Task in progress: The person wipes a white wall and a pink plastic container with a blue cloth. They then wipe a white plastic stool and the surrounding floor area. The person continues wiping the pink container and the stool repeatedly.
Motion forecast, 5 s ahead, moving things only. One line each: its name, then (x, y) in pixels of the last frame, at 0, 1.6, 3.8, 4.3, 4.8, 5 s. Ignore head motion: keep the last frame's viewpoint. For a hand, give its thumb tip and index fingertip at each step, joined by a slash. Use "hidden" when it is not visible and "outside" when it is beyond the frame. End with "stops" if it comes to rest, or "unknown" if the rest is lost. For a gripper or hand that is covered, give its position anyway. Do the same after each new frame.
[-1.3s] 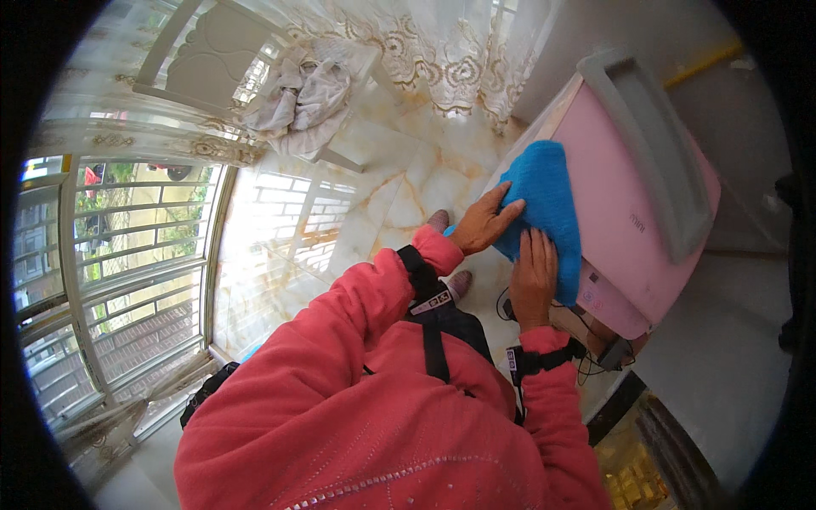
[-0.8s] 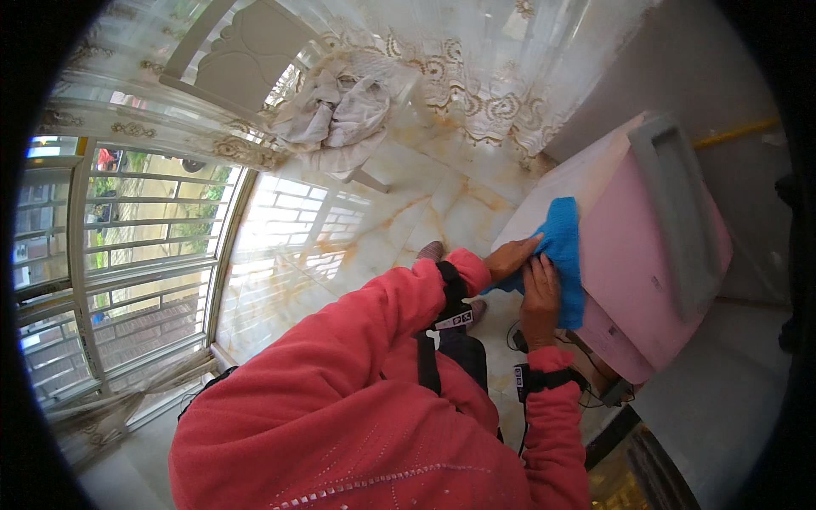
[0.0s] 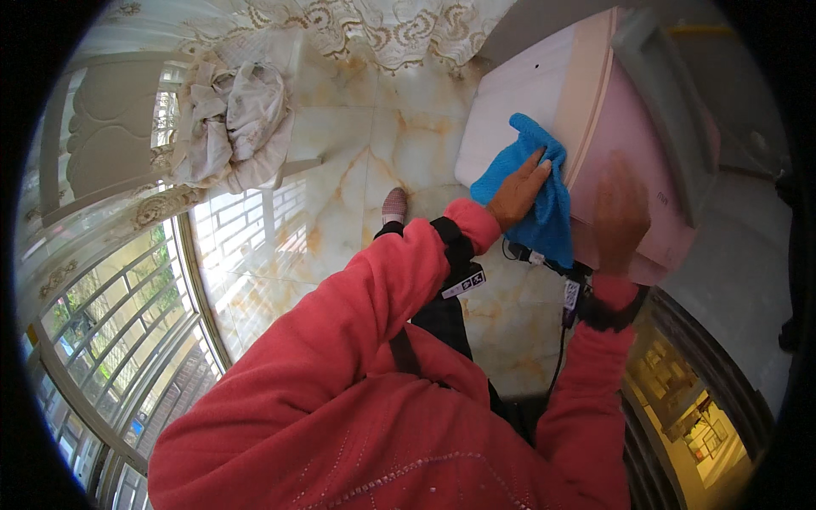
blue cleaning cloth: (533, 191) (492, 168) (476, 116) (472, 143) (490, 87) (489, 103)
left hand: (545, 165)/(540, 153) (510, 181)/(507, 154) (486, 119)/(486, 106) (483, 143)/(481, 124) (514, 96)/(512, 75) (502, 96)/(502, 82)
right hand: (599, 179)/(606, 158) (576, 242)/(583, 226) unknown

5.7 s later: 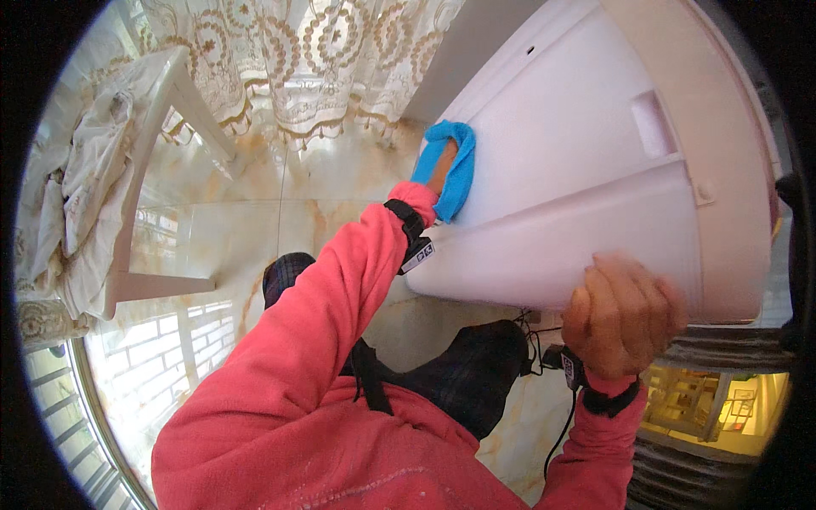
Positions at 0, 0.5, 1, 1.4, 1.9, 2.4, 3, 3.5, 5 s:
blue cleaning cloth: (450, 163) (427, 204) (408, 243) (419, 271) (513, 253) (434, 269) (434, 229) (442, 257) (685, 313)
left hand: (454, 175)/(447, 159) (423, 229)/(414, 219) (422, 251)/(415, 246) (401, 304)/(390, 296) (512, 272)/(517, 227) (448, 299)/(440, 249) (459, 288)/(454, 257) (452, 288)/(457, 255) (683, 296)/(739, 284)
right hand: (571, 287)/(589, 277) (578, 290)/(594, 276) (582, 300)/(598, 280) (595, 277)/(598, 264) (588, 256)/(588, 251) (577, 252)/(579, 247) (480, 334)/(485, 330) (436, 302)/(433, 292) (673, 313)/(678, 307)

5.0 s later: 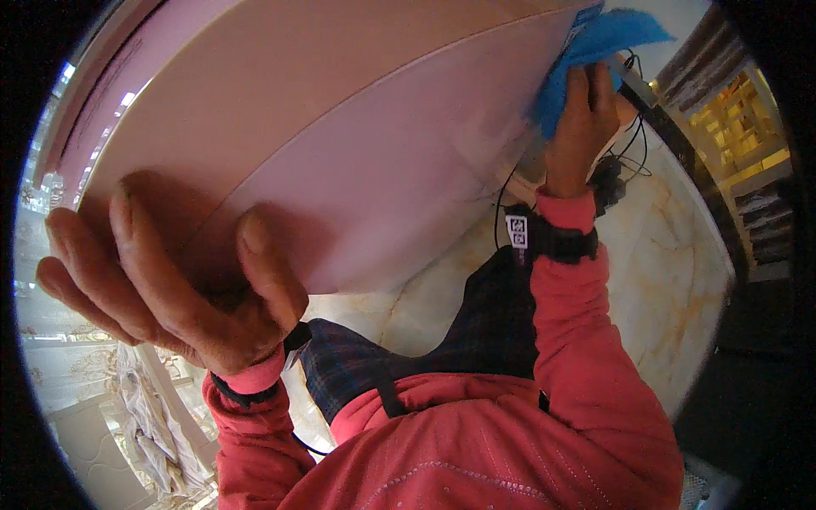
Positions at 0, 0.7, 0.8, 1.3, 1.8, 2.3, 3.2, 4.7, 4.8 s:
blue cleaning cloth: (589, 54) (582, 51) (570, 33) (439, 53) (205, 85) (229, 43) (292, 35) (420, 219) (423, 218)
left hand: (228, 211)/(117, 183) (284, 174)/(141, 144) (305, 170)/(171, 147) (291, 172)/(172, 133) (307, 187)/(149, 145) (354, 242)/(215, 208) (375, 257)/(255, 236) (217, 385)/(203, 378) (201, 404)/(186, 396)
right hand: (571, 72)/(575, 58) (552, 60)/(559, 50) (510, 63)/(527, 42) (411, 91)/(442, 44) (230, 134)/(234, 68) (272, 41)/(263, 17) (325, 58)/(332, 23) (441, 191)/(442, 176) (440, 193)/(441, 178)

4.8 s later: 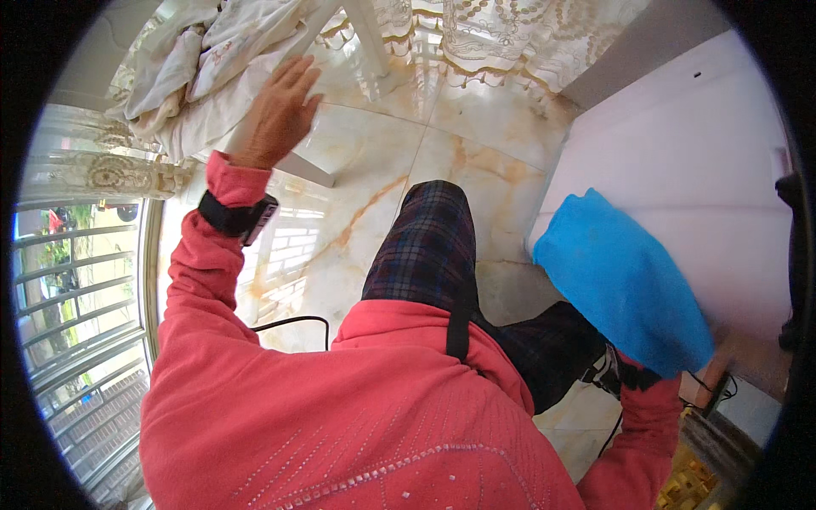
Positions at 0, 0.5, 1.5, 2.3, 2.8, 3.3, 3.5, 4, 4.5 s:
blue cleaning cloth: (621, 280) (627, 294) (625, 256) (284, 42) outside (322, 18) (281, 58) (238, 154) (284, 97)
left hand: (320, 96)/(321, 71) (239, 84)/(230, 50) (226, 91)/(219, 64) (226, 99)/(218, 69) (225, 96)/(219, 68) (227, 88)/(220, 64) stops
right hand: (647, 294)/(656, 290) (637, 305)/(645, 300) (607, 255)/(615, 248) (275, 61)/(274, 45) outside (316, 18)/(322, 2) (275, 73)/(276, 55) (244, 179)/(228, 174) (304, 96)/(271, 78)

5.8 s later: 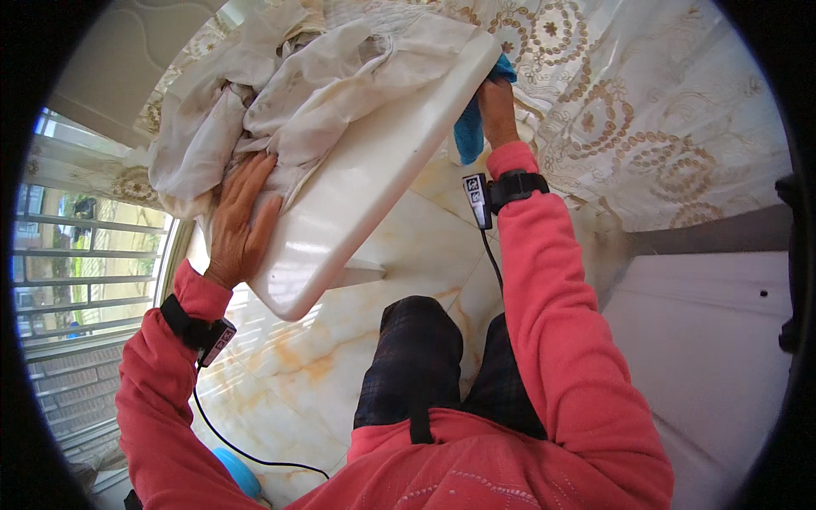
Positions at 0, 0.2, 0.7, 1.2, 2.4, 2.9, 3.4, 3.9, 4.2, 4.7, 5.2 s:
blue cleaning cloth: (477, 112) (494, 77) (466, 128) (454, 170) (382, 257) (403, 263) (372, 298) (320, 324) (330, 354) (278, 305) (280, 282)
left hand: (271, 203)/(270, 159) (267, 208)/(266, 163) (256, 216)/(257, 168) (255, 214)/(255, 167) (275, 197)/(271, 152) (274, 195)/(271, 154) (280, 197)/(273, 157) (285, 195)/(275, 156) (273, 189)/(270, 158) (261, 178)/(270, 152) (280, 306)/(275, 287)
right hand: (466, 80)/(466, 72) (443, 91)/(450, 70) (446, 135)/(449, 131) (455, 153)/(459, 154) (374, 271)/(376, 271) (382, 266)/(379, 267) (372, 284)/(373, 282) (325, 305)/(325, 289) (327, 329)/(332, 316) (275, 286)/(260, 272) (252, 258)/(262, 242)

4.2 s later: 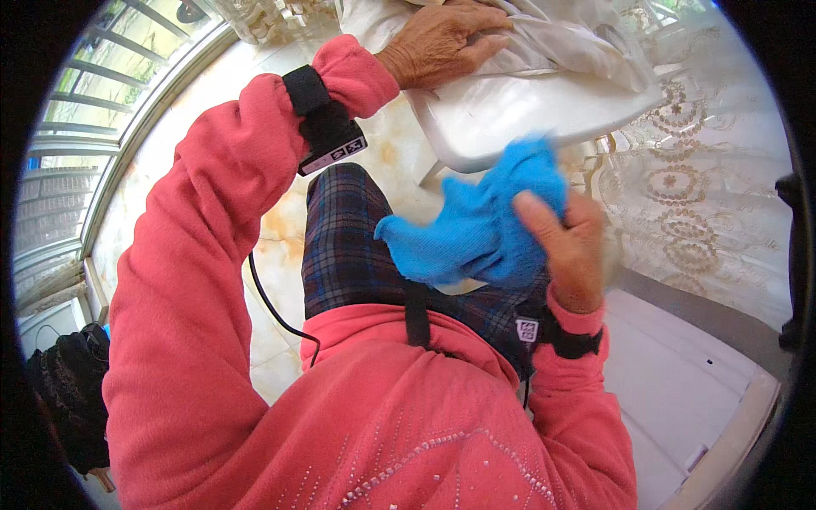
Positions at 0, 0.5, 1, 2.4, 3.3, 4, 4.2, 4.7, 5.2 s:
blue cleaning cloth: (482, 223) (431, 141) (449, 121) (432, 169) (398, 133) (454, 79) (430, 60) (387, 31) (426, 86)
crumpled white fabric: (542, 38) (542, 38) (542, 38) outside outside (552, 14) outside outside outside
left hand: (497, 45)/(506, 23) (499, 29)/(504, 18) (407, 146)/(398, 124) (440, 166)/(435, 145) (369, 89)/(374, 81) (485, 113)/(506, 98) (478, 88)/(494, 59) (448, 0)/outside (508, 119)/(510, 81)
right hand: (513, 196)/(509, 187) (448, 122)/(445, 97) (455, 79)/(456, 74) (497, 73)/(491, 76) (478, 71)/(479, 73) (511, 49)/(512, 40) (535, 50)/(533, 44) (529, 52)/(527, 53) (545, 53)/(537, 56)

